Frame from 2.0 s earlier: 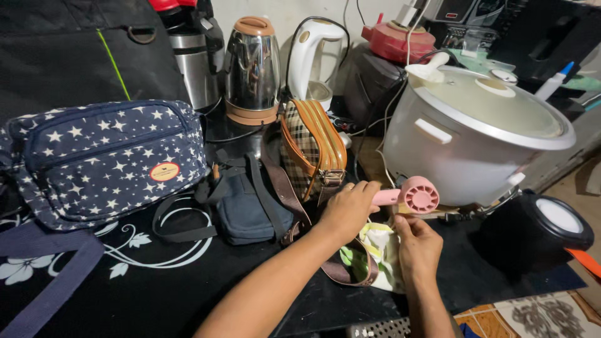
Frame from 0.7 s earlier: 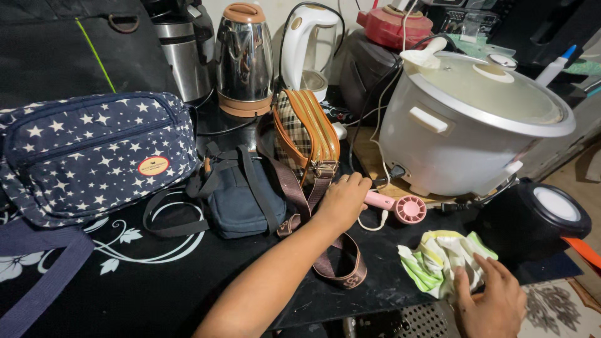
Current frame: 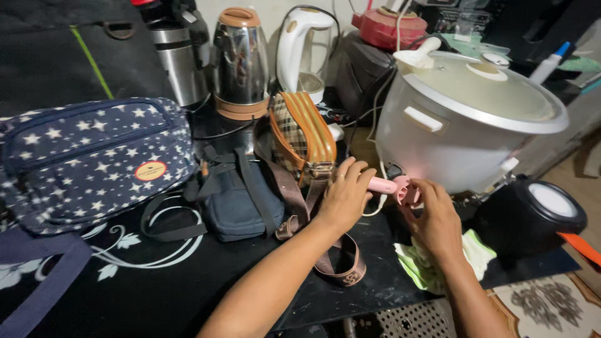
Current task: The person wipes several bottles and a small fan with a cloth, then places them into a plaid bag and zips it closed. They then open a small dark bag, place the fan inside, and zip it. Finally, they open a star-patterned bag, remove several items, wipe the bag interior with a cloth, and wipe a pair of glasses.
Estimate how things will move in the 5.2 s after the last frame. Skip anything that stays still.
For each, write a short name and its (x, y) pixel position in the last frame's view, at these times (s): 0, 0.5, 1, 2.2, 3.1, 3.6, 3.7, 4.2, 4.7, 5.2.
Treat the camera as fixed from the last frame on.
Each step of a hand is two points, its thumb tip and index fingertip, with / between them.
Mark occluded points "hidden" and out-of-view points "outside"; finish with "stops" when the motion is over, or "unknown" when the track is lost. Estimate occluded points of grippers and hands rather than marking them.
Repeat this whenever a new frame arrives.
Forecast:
pink handheld fan: (394, 189) (394, 196) (395, 200) (388, 195) (397, 206) (379, 214) (377, 216) (375, 203) stops
small dark bag with brown trim: (239, 201) (239, 201) (239, 201) (239, 201) (239, 201) (239, 201) (239, 201) (239, 201) (241, 197) (200, 268)
white charging cable: (379, 160) (379, 160) (379, 160) (379, 160) (379, 160) (373, 158) (371, 156) (372, 161) (367, 163) (367, 163)
left hand: (372, 196)/(373, 173) (375, 217)/(374, 182) (375, 222)/(369, 189) (377, 203)/(370, 199) (342, 272)/(339, 259) (359, 220)/(360, 213) (360, 222)/(359, 217) (373, 222)/(361, 213) (254, 241)/(255, 200) (150, 322)/(184, 295)
right hand: (401, 208)/(413, 183) (400, 217)/(418, 180) (401, 218)/(415, 184) (393, 214)/(406, 189) (403, 228)/(414, 188) (379, 241)/(400, 213) (377, 244)/(397, 213) (389, 219)/(391, 195) (396, 241)/(407, 205) (319, 279)/(317, 257)

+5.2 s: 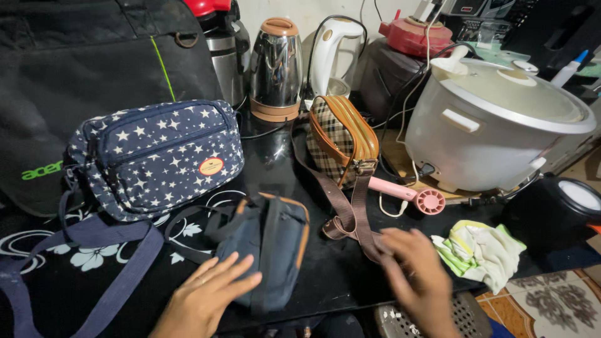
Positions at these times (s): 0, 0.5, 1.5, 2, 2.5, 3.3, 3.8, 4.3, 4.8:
small dark bag with brown trim: (265, 250) (294, 246) (275, 204) (287, 205) (289, 213) (302, 225) (317, 239) (306, 248) (312, 254)
left hand: (227, 293)/(257, 271) (301, 268)/(286, 215) (262, 177)/(276, 189) (261, 189)/(270, 176) (301, 253)/(319, 203) (298, 257)/(328, 232) (313, 275)/(340, 255) (331, 306)/(322, 284) (326, 283)/(325, 278)
right hand: (382, 262)/(382, 242) (340, 251)/(346, 223) (285, 204)/(292, 173) (323, 182)/(333, 153) (334, 185)/(323, 187) (339, 273)/(344, 262) (377, 255)/(379, 255) (355, 284)/(356, 287) (383, 244)/(384, 248)

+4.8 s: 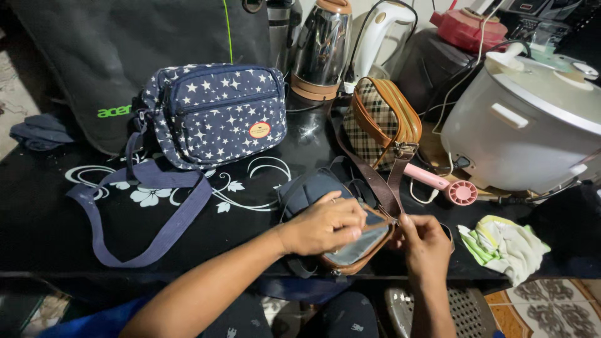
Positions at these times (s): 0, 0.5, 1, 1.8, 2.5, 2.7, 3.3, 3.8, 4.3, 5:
small dark bag with brown trim: (336, 220) (326, 207) (317, 202) (315, 201) (300, 188) (298, 186) (301, 185) (305, 186) (320, 193) (313, 189)
black smartphone: hidden hidden hidden hidden (404, 247) (390, 226) (405, 233) stops
left hand: (356, 237)/(353, 235) (352, 207)/(354, 206) (349, 201)/(362, 200) (342, 205)/(344, 188) (340, 212)/(347, 195) (333, 200)/(342, 187) (334, 203)/(343, 189) (342, 208)/(348, 192) (348, 221)/(358, 205) (332, 193)/(342, 180)
right hand: (405, 216)/(405, 220) (357, 249)/(345, 226) (348, 232)/(343, 221) (371, 249)/(356, 226) (449, 296)/(434, 268) (424, 272)/(411, 242) (306, 232)/(326, 224) (349, 221)/(356, 220) (370, 218)/(372, 221) (355, 237)/(344, 206)

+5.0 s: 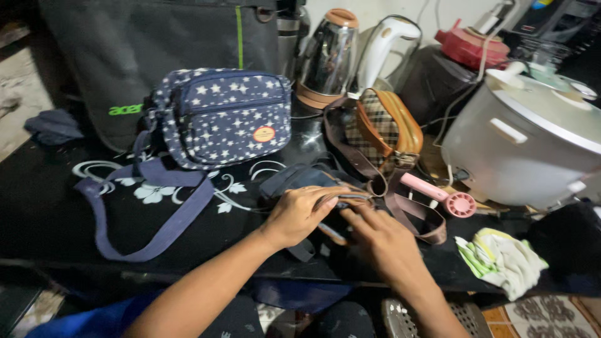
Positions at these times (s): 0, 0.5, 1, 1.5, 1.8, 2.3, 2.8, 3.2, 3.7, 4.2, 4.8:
pink handheld fan: (444, 197) (444, 197) (460, 195) (477, 193) (501, 185) (384, 125) (381, 154) (401, 221) (399, 230) (394, 233) (394, 233)
small dark bag with brown trim: (315, 195) (283, 197) (262, 195) (262, 195) (262, 195) (262, 195) (262, 195) (262, 195) (262, 195) (273, 201) (296, 217)
black smartphone with green edge: hidden (385, 259) (403, 244) (395, 248) (395, 248) (395, 248) (376, 217) (403, 199) (438, 226) stops
white charging cable: (446, 164) (446, 164) (446, 164) (446, 164) (449, 164) (442, 171) (451, 178) stops
left hand: (336, 199)/(346, 187) (315, 204)/(324, 195) (432, 185)/(435, 184) (456, 193)/(452, 183) (481, 197)/(476, 180) (378, 147)/(368, 142) (363, 171)/(357, 161) (373, 217)/(384, 204) (372, 220)/(391, 184) (281, 203)/(274, 198) (306, 196)/(298, 194)
right hand: (356, 244)/(347, 213) (454, 279)/(453, 256) (438, 269)/(433, 246) (484, 234)/(484, 226) (487, 204)/(479, 200) (478, 200)/(491, 185) (372, 234)/(386, 194) (399, 218)/(410, 184) (412, 244)/(420, 220) (315, 255)/(320, 221) (324, 273)/(323, 259)

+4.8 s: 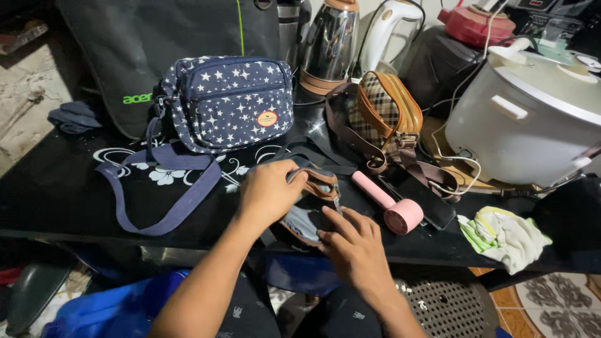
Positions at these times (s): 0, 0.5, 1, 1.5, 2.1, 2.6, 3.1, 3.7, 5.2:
pink handheld fan: (392, 207) (392, 206) (397, 211) (386, 213) (441, 208) (358, 199) (359, 205) (360, 212) (388, 200)
small dark bag with brown trim: (300, 199) (309, 188) (299, 176) (305, 179) (309, 174) (319, 182) (306, 181) (293, 179) (317, 180)
left hand: (305, 174)/(298, 173) (326, 169)/(316, 165) (342, 211)/(332, 175) (315, 165)/(324, 155) (323, 165)/(351, 149) (340, 184)/(377, 168) (337, 187)/(359, 167) (326, 182)/(353, 170) (323, 171)/(328, 134)
right hand: (324, 247)/(323, 233) (399, 230)/(419, 202) (404, 233)/(434, 206) (390, 239)/(417, 210) (458, 237)/(484, 208) (351, 224)/(377, 179) (337, 213)/(347, 191) (354, 230)/(378, 204) (419, 223)/(439, 201)

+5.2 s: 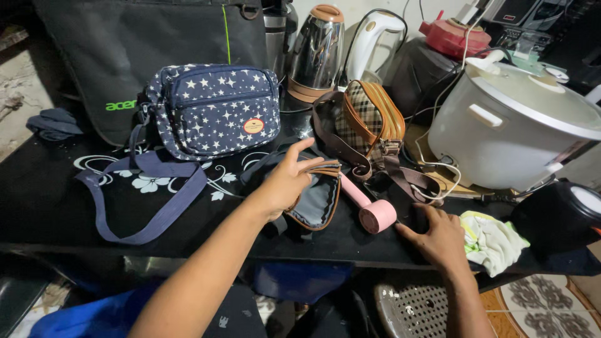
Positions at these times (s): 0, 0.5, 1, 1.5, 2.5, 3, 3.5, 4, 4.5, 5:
small dark bag with brown trim: (302, 190) (278, 184) (290, 196) (297, 201) (302, 199) (300, 202) (287, 189) (300, 201) (299, 183) (308, 174)
black smartphone: (397, 207) (397, 207) (397, 207) (397, 207) (413, 212) (445, 229) hidden hidden hidden hidden
black smartphone with green edge: (406, 205) (363, 229) (344, 228) (335, 235) hidden hidden hidden hidden hidden hidden
left hand: (308, 180)/(312, 144) (312, 183)/(316, 145) (330, 209)/(337, 169) (328, 213)/(333, 173) (318, 218)/(331, 182) (317, 216)/(334, 185) (317, 208)/(338, 184) (332, 178)/(328, 182) (332, 154)/(326, 159) (341, 143)/(334, 145)
right hand: (402, 230)/(419, 208) (382, 258)/(404, 231) (325, 256)/(341, 217) (328, 249)/(345, 225) (406, 225)/(427, 207) (455, 247)/(479, 218) (309, 228)/(333, 191) (346, 192)/(337, 178) (342, 164)/(338, 155) (350, 157)/(345, 152)

